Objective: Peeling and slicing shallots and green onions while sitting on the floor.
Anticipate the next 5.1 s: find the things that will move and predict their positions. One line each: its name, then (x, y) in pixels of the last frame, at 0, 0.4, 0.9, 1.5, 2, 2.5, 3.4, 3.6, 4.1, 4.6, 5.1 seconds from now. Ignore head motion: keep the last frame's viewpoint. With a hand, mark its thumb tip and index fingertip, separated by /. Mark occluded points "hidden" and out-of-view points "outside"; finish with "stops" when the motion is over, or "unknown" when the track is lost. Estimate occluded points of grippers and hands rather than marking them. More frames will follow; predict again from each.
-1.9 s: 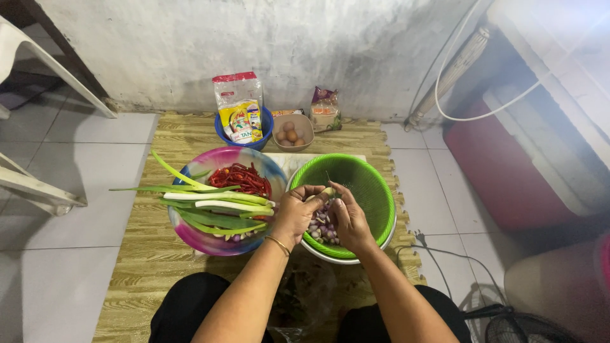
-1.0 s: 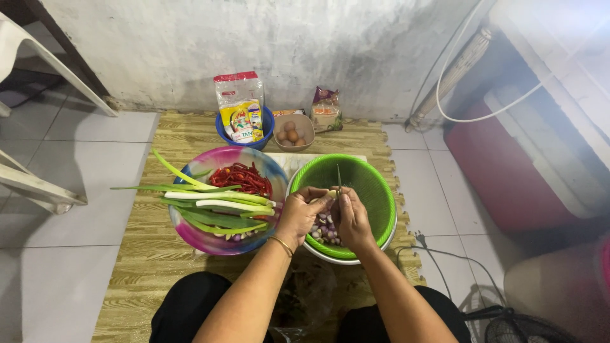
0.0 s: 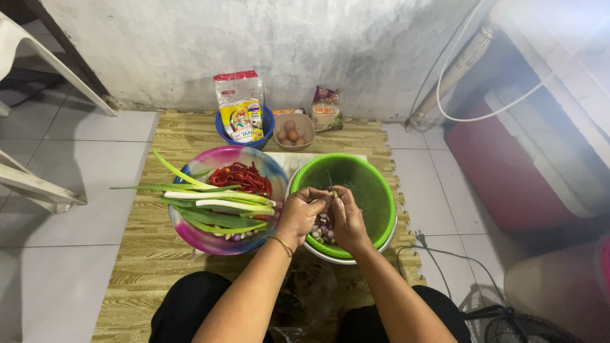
small kitchen knife with purple handle: (333, 187) (334, 187) (333, 185) (345, 188) (329, 189) (331, 187) (346, 186) (345, 184) (334, 187) stops
peeled garlic clove: hidden hidden hidden hidden hidden hidden (322, 202) (314, 202) (326, 198) (328, 189) (328, 191)
left hand: (334, 197)/(328, 194) (333, 197)/(329, 194) (332, 198)/(328, 196) (328, 195)/(324, 191) (331, 192)/(324, 191) (332, 197)/(327, 195) (322, 199)/(325, 192) (312, 193)/(318, 181) (318, 201)/(320, 177) (323, 190)/(321, 186) (331, 196)/(326, 190)
right hand: (337, 200)/(328, 189) (338, 199)/(330, 192) (338, 198)/(331, 194) (352, 190)/(338, 184) (335, 201)/(326, 183) (334, 199)/(325, 190) (354, 191)/(342, 178) (350, 192)/(336, 184) (324, 210)/(325, 193) (338, 203)/(332, 179) (337, 199)/(328, 185)

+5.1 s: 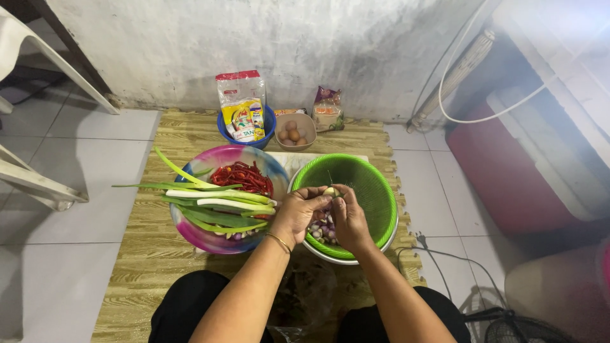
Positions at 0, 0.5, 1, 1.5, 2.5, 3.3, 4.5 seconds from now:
right hand: (338, 200)/(330, 185) (342, 196)/(334, 193) (348, 192)/(333, 191) (335, 204)/(329, 182) (340, 197)/(333, 193) (351, 193)/(336, 188) (336, 202)/(327, 186)

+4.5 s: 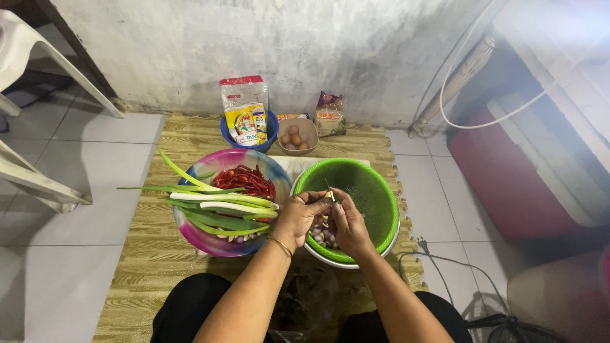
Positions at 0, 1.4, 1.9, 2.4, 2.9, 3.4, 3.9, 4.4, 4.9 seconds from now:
right hand: (339, 205)/(330, 189) (334, 207)/(328, 189) (335, 207)/(329, 193) (334, 208)/(328, 196) (333, 207)/(326, 200) (339, 203)/(329, 200) (337, 208)/(343, 183) (332, 210)/(330, 191) (337, 205)/(332, 191)

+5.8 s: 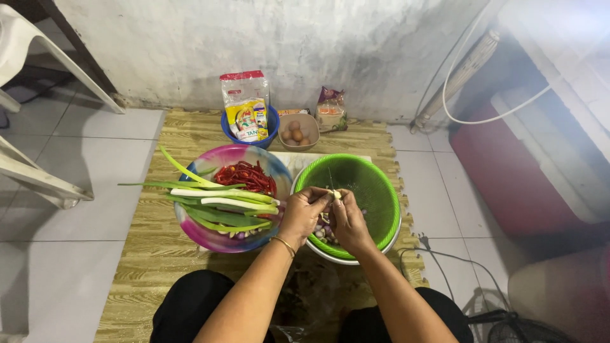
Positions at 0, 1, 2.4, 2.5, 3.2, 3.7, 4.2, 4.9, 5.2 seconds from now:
small kitchen knife with purple handle: (333, 186) (337, 186) (327, 187) (326, 186) (328, 184) (334, 185) (344, 189) (331, 187) (347, 190)
right hand: (338, 201)/(331, 196) (345, 199)/(337, 184) (332, 205)/(327, 183) (332, 205)/(327, 183) (335, 203)/(328, 188) (338, 199)/(328, 194) (350, 197)/(340, 183) (326, 220)/(327, 200) (335, 211)/(334, 198)

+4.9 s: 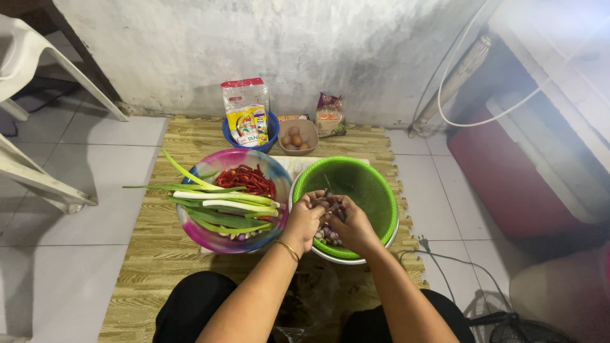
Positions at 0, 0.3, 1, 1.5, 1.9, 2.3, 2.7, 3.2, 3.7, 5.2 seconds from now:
small kitchen knife with purple handle: (330, 189) (345, 192) (327, 188) (324, 190) (326, 189) (329, 189) (331, 188) (342, 191) (355, 187) (221, 212)
peeled purple shallot: (324, 201) (329, 198) (330, 193) (329, 196) (333, 199) (334, 200) (336, 199) hidden hidden hidden
left hand: (331, 204)/(324, 193) (332, 206)/(328, 196) (328, 198)/(322, 189) (330, 201)/(322, 195) (332, 203)/(326, 199) (333, 204)/(328, 202) (332, 202)/(328, 201) (327, 202)/(327, 194) (278, 186)/(269, 179) (177, 206)/(177, 207)
right hand: (325, 221)/(326, 202) (334, 212)/(332, 199) (338, 206)/(333, 186) (335, 209)/(328, 190) (336, 206)/(328, 197) (337, 205)/(329, 202) (339, 203)/(329, 202) (349, 199)/(342, 183) (354, 194)/(353, 176) (240, 243)/(225, 203)

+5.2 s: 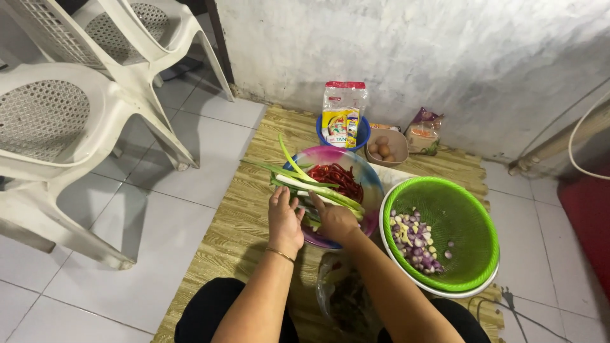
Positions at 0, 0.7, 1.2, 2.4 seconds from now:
small kitchen knife with purple handle: (309, 200) (337, 185) (338, 189) (332, 210)
left hand: (285, 185)/(280, 186) (314, 211)/(315, 205) (321, 225)/(321, 234) (310, 210)/(312, 218)
right hand: (319, 233)/(315, 193) (340, 203)/(345, 178) (342, 205)/(344, 180) (328, 224)/(326, 221)

